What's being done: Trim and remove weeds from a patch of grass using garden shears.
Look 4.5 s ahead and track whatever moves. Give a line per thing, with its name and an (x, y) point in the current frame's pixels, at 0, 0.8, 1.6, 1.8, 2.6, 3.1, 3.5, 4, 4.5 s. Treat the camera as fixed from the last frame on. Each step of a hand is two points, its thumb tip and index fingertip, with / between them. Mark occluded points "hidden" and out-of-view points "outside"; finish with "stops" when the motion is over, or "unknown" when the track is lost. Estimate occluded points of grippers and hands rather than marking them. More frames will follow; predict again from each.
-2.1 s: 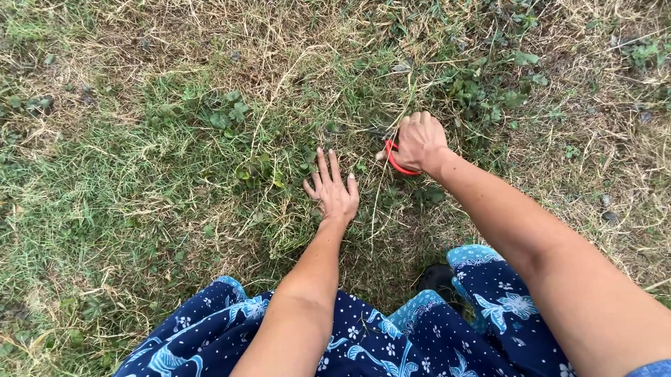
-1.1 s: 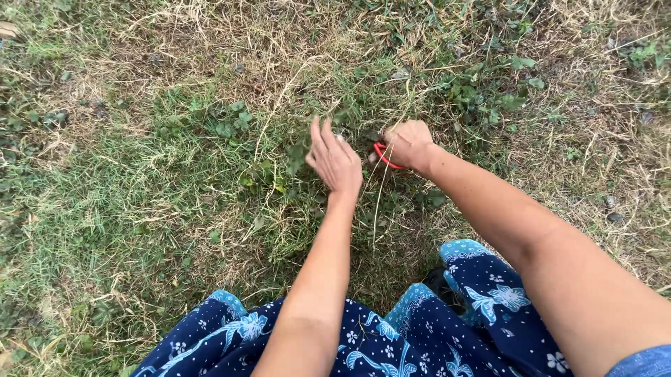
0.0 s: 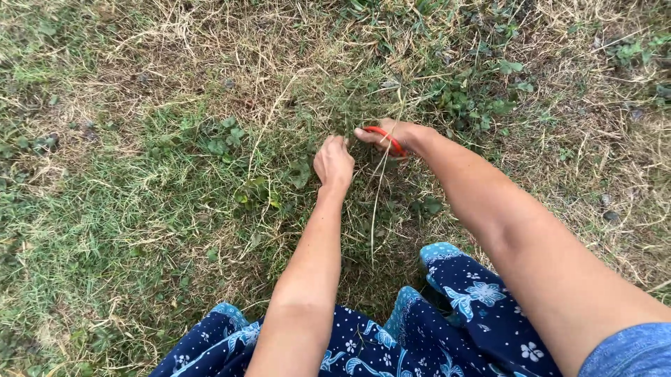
red-handled garden shears: (384, 138) (417, 138) (392, 144) (393, 145) (482, 169) (501, 180) (501, 150) (521, 164) (524, 175)
left hand: (344, 141)/(343, 143) (381, 153)/(358, 127) (357, 154)/(341, 127) (353, 149)/(339, 126) (415, 135)/(412, 112) (450, 134)/(449, 128) (454, 122)/(456, 120) (431, 125)/(431, 102) (458, 151)/(456, 151)
right hand: (354, 132)/(385, 147) (400, 142)/(442, 133) (377, 148)/(412, 135) (378, 154)/(411, 150) (462, 174)/(505, 165) (483, 182)/(525, 179) (478, 155)/(527, 159) (502, 169)/(545, 165) (504, 179)/(542, 168)

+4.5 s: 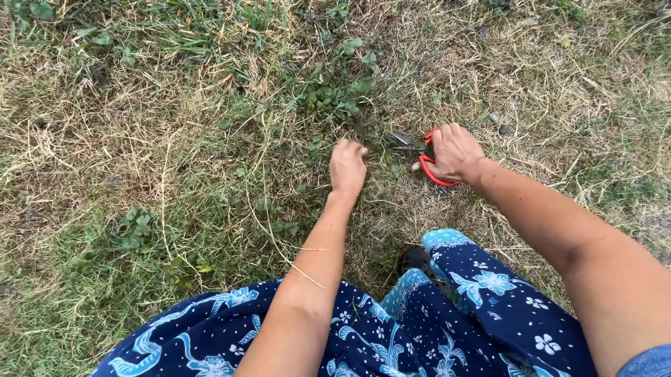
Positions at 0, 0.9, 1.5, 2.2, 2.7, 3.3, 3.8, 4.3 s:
red-handled garden shears: (427, 154) (411, 148) (375, 136) (376, 133) (391, 140) (371, 132) (367, 131) (358, 129)
left hand: (364, 151)/(364, 151) (370, 133)/(367, 135) (338, 134)/(325, 121) (356, 119)/(353, 117) (329, 127)/(329, 124) (314, 140)/(306, 120) (303, 125)/(307, 117) (331, 130)/(317, 126)
right hand: (411, 166)/(441, 140) (397, 155)/(431, 154) (356, 136)/(402, 119) (366, 137)/(400, 125) (376, 149)/(409, 149) (360, 141)/(394, 122) (351, 143)/(391, 122) (357, 126)/(378, 130)

